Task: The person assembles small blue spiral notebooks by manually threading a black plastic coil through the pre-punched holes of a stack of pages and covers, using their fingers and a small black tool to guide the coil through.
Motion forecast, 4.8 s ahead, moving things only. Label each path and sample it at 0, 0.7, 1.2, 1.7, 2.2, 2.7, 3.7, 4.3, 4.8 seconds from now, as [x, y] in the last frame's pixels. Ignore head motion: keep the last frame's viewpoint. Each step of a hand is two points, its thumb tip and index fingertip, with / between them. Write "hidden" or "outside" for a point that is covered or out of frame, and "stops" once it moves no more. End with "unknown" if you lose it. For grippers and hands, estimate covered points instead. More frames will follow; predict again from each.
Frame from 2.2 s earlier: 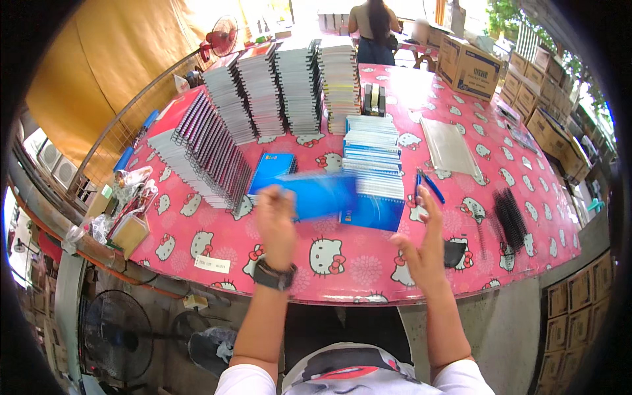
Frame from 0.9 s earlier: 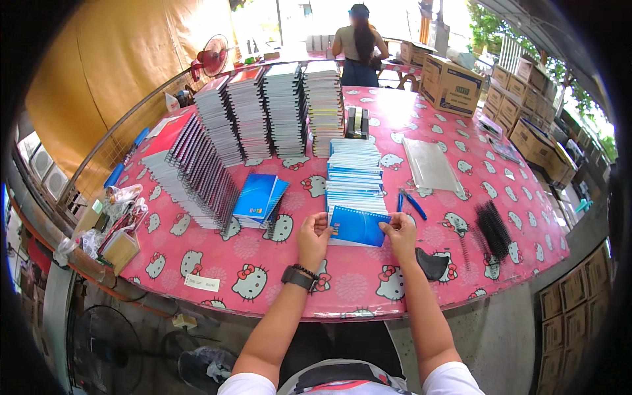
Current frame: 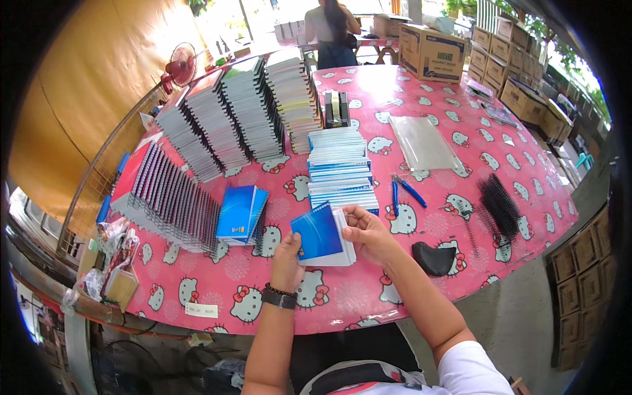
small blue spiral notebook: [322, 236] [326, 240] [328, 236] [340, 246] [338, 250] [338, 251] [338, 287] [344, 290] [338, 296]
black plastic coil: [470, 235] [470, 235] [470, 235] [470, 235] [470, 235] [470, 235] [470, 235] [465, 223] [402, 280]
left hand: [297, 232]/[303, 229] [297, 236]/[308, 231] [298, 236]/[303, 229] [326, 247]/[309, 222] [325, 248]/[303, 230] [335, 252]/[302, 216] [322, 284]/[312, 265] [344, 290]/[356, 279] [356, 294]/[356, 285]
right hand: [343, 228]/[336, 210] [344, 237]/[339, 215] [350, 234]/[349, 207] [361, 228]/[360, 211] [367, 230]/[364, 204] [363, 245]/[353, 214] [346, 262]/[346, 251] [464, 215]/[463, 201] [395, 282]/[387, 274]

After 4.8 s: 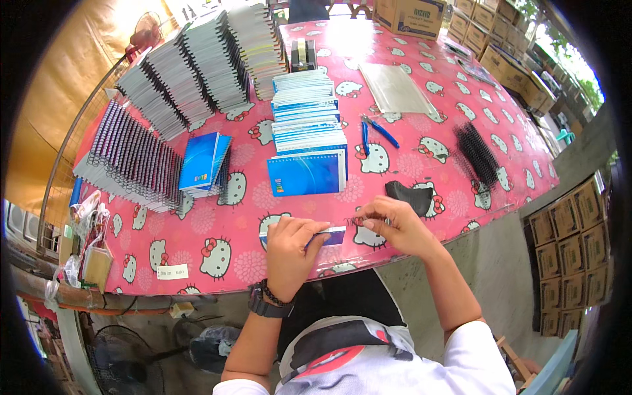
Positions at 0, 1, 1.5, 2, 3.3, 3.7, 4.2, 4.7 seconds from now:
small blue spiral notebook: [304, 237] [314, 238] [307, 245] [308, 247] [324, 244] [327, 237] [328, 238] [330, 241]
black curved rubber tool: [411, 197] [411, 197] [398, 199] [386, 210] [340, 230] [335, 216] [391, 183] [410, 190]
black plastic coil: [375, 221] [381, 236] [385, 244] [379, 261] [348, 246] [338, 234] [334, 229] [355, 231]
left hand: [326, 237]/[325, 226] [345, 241]/[345, 225] [344, 246]/[340, 234] [346, 251]/[341, 239] [322, 246]/[297, 230] [322, 240]/[298, 224] [321, 238]/[299, 224] [331, 244]/[323, 234]
right hand: [367, 223]/[358, 214] [361, 233]/[349, 194] [388, 207]/[417, 182] [376, 226]/[387, 197] [339, 230]/[328, 210] [328, 220]/[314, 200] [378, 199]/[391, 164] [335, 246]/[338, 221]

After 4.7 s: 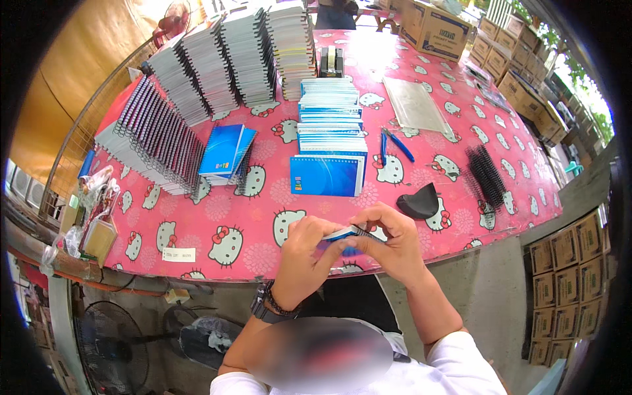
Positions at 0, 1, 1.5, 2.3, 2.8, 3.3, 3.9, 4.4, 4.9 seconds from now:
small blue spiral notebook: [343, 240] [330, 244] [233, 163] [225, 149] stops
small blue spiral notebook: [326, 176] [326, 176] [326, 176] [319, 179] [314, 192] [317, 231] [322, 227] [313, 236] [321, 241]
black plastic coil: [365, 234] [331, 234] [288, 198] [242, 160] stops
black plastic coil: hidden hidden hidden hidden hidden hidden [467, 177] [432, 199] [386, 233]
left hand: [343, 243]/[336, 232] [333, 241]/[324, 234] [243, 120]/[240, 123] [247, 140]/[211, 108] [299, 194]/[268, 155] [312, 240]/[287, 205] [331, 230]/[339, 219] [325, 235]/[331, 227] [331, 240]/[335, 234]
right hand: [347, 244]/[352, 221] [337, 239]/[337, 228] [371, 210]/[380, 176] [344, 178]/[344, 158] [339, 196]/[345, 181] [337, 223]/[345, 206] [451, 174]/[454, 170] [430, 191]/[425, 182] [373, 239]/[369, 230]

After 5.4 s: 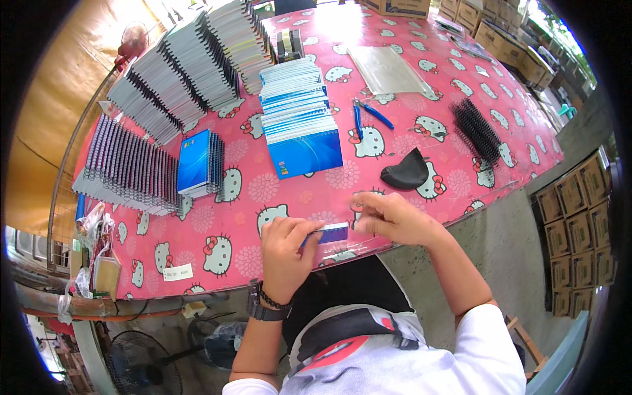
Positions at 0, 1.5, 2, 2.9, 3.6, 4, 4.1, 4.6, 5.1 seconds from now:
small blue spiral notebook: [309, 236] [308, 243] [307, 241] [324, 236] [329, 237] [312, 232] [296, 213] [206, 152] [193, 160]
black curved rubber tool: [406, 172] [361, 224] [349, 213] [325, 198] [370, 175] stops
black plastic coil: [375, 223] [368, 253] [343, 238] [325, 232] [348, 227] [313, 224] [305, 197] hidden hidden
left hand: [322, 235]/[322, 223] [333, 252]/[321, 243] [320, 238]/[268, 209] [322, 242]/[296, 228] [328, 238]/[314, 230] [312, 226]/[298, 218] [262, 197]/[254, 189] [196, 169]/[181, 173] [182, 178]/[168, 174]
right hand: [360, 227]/[349, 209] [375, 236]/[356, 229] [354, 226]/[342, 218] [328, 213]/[329, 187] [328, 239]/[329, 217] [315, 239]/[311, 200] [325, 219]/[332, 161] [382, 202]/[381, 184] [389, 192]/[387, 182]

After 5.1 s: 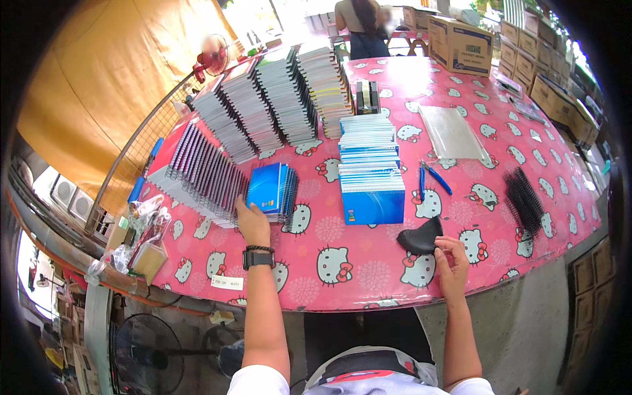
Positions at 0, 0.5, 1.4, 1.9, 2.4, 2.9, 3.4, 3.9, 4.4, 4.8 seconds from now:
small blue spiral notebook: [373, 207] [372, 199] [369, 263] [369, 265] [365, 267] stops
black curved rubber tool: [421, 238] [421, 238] [421, 238] [421, 238] [421, 238] [421, 238] [420, 238] [416, 250] [400, 261] [388, 258]
black plastic coil: hidden hidden [512, 212] [482, 233] [424, 264] [419, 268] [421, 284] [412, 283] [397, 284] [386, 274]
left hand: [251, 201]/[239, 194] [372, 192]/[372, 180] [370, 265]/[378, 256] [367, 267]/[382, 254] [377, 269]/[379, 259] [382, 272]/[381, 259] [395, 284]/[394, 271] [386, 281]/[380, 272] [384, 285]/[378, 265] [381, 281]/[370, 243]
right hand: [436, 252]/[436, 243] [451, 249]/[453, 240] [504, 213]/[511, 206] [416, 239]/[417, 221] [415, 267]/[412, 259] [406, 271]/[403, 254] [420, 254]/[430, 221] [428, 263]/[417, 249] [414, 269]/[403, 263] [403, 260]/[395, 256]

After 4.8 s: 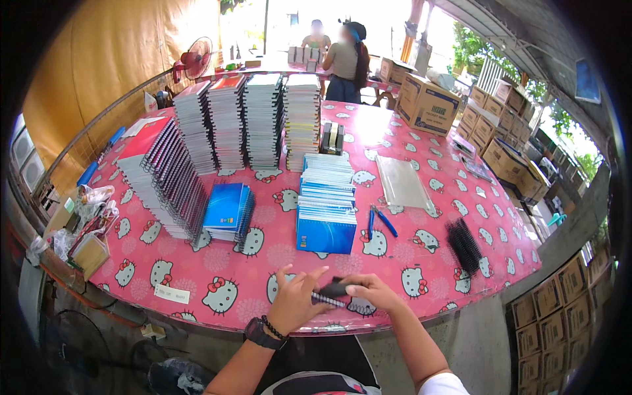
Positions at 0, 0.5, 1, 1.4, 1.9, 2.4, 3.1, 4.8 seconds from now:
small blue spiral notebook: [314, 294] [318, 298] [329, 293] [331, 293] [342, 296] [321, 304] [326, 307] [231, 202]
black curved rubber tool: [338, 287] [334, 288] [334, 279] [333, 277] [391, 265] stops
black plastic coil: [336, 302] [329, 303] [335, 291] [332, 288] [351, 290] [344, 304] [325, 301] hidden
left hand: [330, 308]/[324, 271] [318, 303]/[298, 285] [322, 294]/[304, 276] [324, 294]/[306, 277] [331, 287]/[322, 281] [325, 307]/[323, 297] [326, 305]/[318, 297] [301, 206]/[294, 175]
right hand: [353, 290]/[343, 287] [355, 288]/[342, 285] [348, 276]/[335, 273] [344, 278]/[333, 271] [379, 278]/[386, 263] [329, 311]/[338, 294] [332, 308]/[335, 289] [388, 287]/[390, 280]

